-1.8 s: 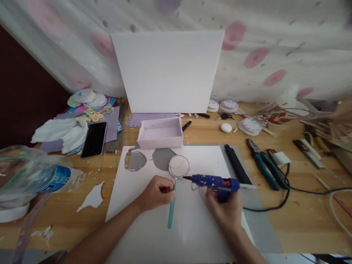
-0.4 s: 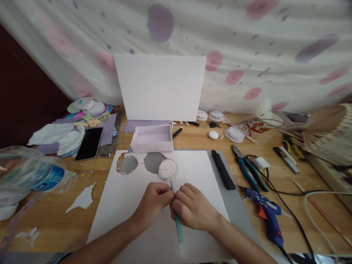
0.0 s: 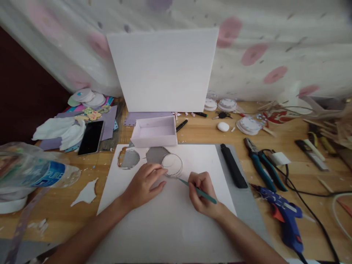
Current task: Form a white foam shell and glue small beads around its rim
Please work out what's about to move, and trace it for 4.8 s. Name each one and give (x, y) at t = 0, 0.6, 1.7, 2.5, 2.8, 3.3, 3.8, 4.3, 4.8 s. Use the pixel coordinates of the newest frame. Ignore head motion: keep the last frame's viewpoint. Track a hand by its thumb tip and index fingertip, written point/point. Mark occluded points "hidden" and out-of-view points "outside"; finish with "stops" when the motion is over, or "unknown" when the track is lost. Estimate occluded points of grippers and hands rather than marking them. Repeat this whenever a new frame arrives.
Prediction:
teal tweezers: (199, 191) (197, 184) (192, 191) (191, 191) (198, 192) (215, 179) (214, 177) (203, 155) (182, 146)
shallow pink box: (155, 132) (155, 132) (155, 132) (155, 132) (155, 132) (155, 132) (158, 135) (159, 140) (160, 139)
left hand: (162, 181)/(168, 172) (172, 175)/(175, 169) (171, 176)/(175, 169) (169, 176)/(175, 169) (169, 178)/(175, 169) (148, 170)/(155, 161) (149, 150)/(153, 150) (149, 154)/(154, 155) (149, 154)/(154, 155)
right hand: (191, 186)/(198, 189) (190, 176)/(197, 180) (186, 185)/(189, 187) (186, 185)/(188, 188) (190, 185)/(196, 188) (209, 172)/(215, 176) (211, 170)/(213, 174) (195, 153)/(198, 150) (176, 145)/(184, 148)

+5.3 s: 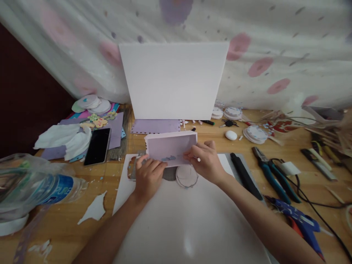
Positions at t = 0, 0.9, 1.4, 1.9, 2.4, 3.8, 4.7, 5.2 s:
teal tweezers: (190, 155) (208, 157) (189, 159) (195, 157) (225, 168) (207, 174) (212, 173) (224, 172)
shallow pink box: (171, 149) (172, 148) (171, 149) (170, 149) (171, 141) stops
left hand: (163, 165)/(168, 166) (162, 164)/(168, 165) (163, 166)/(168, 167) (163, 164)/(167, 166) (164, 155)/(167, 153) (185, 174)/(186, 172) (184, 171)/(185, 172) (124, 178)/(122, 186)
right hand: (189, 154)/(191, 159) (201, 160)/(212, 166) (186, 158)/(187, 163) (190, 156)/(197, 162) (222, 167)/(236, 173) (208, 174)/(219, 177) (214, 172)/(225, 176) (223, 171)/(234, 176)

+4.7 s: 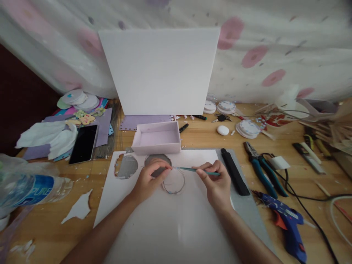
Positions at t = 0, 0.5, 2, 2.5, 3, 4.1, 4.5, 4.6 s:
blue hot glue gun: (284, 216) (284, 216) (284, 216) (283, 213) (268, 195) (206, 183) stops
teal tweezers: (197, 171) (208, 169) (167, 219) (165, 219) (164, 219) (164, 214) stops
left hand: (168, 169)/(170, 170) (104, 179)/(103, 186) (172, 197)/(171, 217) (172, 200)/(169, 218) (172, 199)/(169, 217) (173, 196)/(167, 215) stops
right hand: (198, 170)/(210, 174) (207, 169)/(218, 173) (266, 231)/(277, 233) (271, 216)/(282, 228) (236, 202)/(246, 200) (202, 191)/(208, 187) stops

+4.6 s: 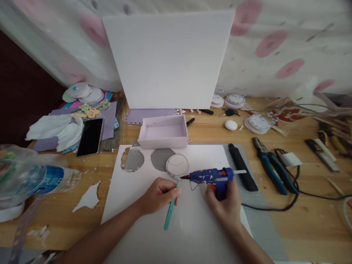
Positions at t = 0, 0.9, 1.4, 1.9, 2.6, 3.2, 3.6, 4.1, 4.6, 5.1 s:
blue hot glue gun: (212, 178) (213, 179) (246, 192) (289, 209) (291, 212) stops
teal tweezers: (171, 206) (171, 206) (172, 209) (177, 216) (181, 216) (199, 194) (195, 194) (193, 198) (189, 200) (190, 201)
left hand: (181, 189)/(175, 207) (181, 189)/(174, 207) (181, 191)/(175, 208) (182, 191)/(181, 211) (179, 192)/(169, 204) (170, 194)/(176, 185) (170, 189)/(176, 177) stops

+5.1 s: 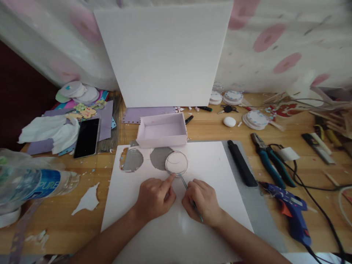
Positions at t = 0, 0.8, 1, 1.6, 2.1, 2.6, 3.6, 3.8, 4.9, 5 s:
teal tweezers: (191, 199) (191, 198) (192, 198) (221, 218) (212, 242) (201, 234) (177, 150) (177, 149) (220, 174) (220, 175)
shallow pink box: (162, 130) (162, 130) (162, 130) (162, 130) (162, 130) (162, 130) (166, 139) (166, 139) (164, 131) (164, 131)
left hand: (169, 187)/(175, 175) (169, 186)/(175, 175) (169, 187)/(175, 176) (178, 197)/(183, 191) (177, 217)/(182, 219) (153, 185)/(155, 193) (149, 160)/(156, 162) (148, 160)/(157, 162) (180, 185)/(182, 166) (176, 178)/(181, 167)
right hand: (189, 194)/(189, 202) (189, 194)/(190, 202) (189, 194)/(190, 203) (216, 216)/(227, 223) (213, 241)/outside (209, 245)/(209, 260) (175, 149)/(180, 155) (176, 148)/(180, 153) (219, 172)/(239, 180) (218, 173)/(238, 180)

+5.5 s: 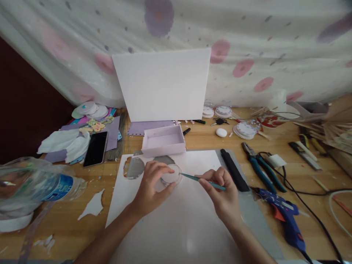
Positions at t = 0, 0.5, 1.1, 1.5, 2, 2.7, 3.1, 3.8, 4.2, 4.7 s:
teal tweezers: (203, 181) (196, 182) (197, 184) (198, 185) (203, 201) (217, 198) (216, 191) stops
left hand: (173, 181)/(174, 173) (171, 177)/(174, 178) (170, 176)/(175, 179) (171, 177)/(175, 182) (163, 185)/(167, 187) (109, 141)/(88, 139) (111, 137)/(89, 136) stops
right hand: (202, 179)/(219, 185) (194, 179)/(211, 186) (194, 181)/(211, 187) (195, 182)/(211, 189) (202, 201)/(224, 221) (216, 201)/(238, 224) (216, 194)/(236, 215) (216, 194)/(235, 213) (217, 194)/(237, 214) (219, 194)/(240, 216)

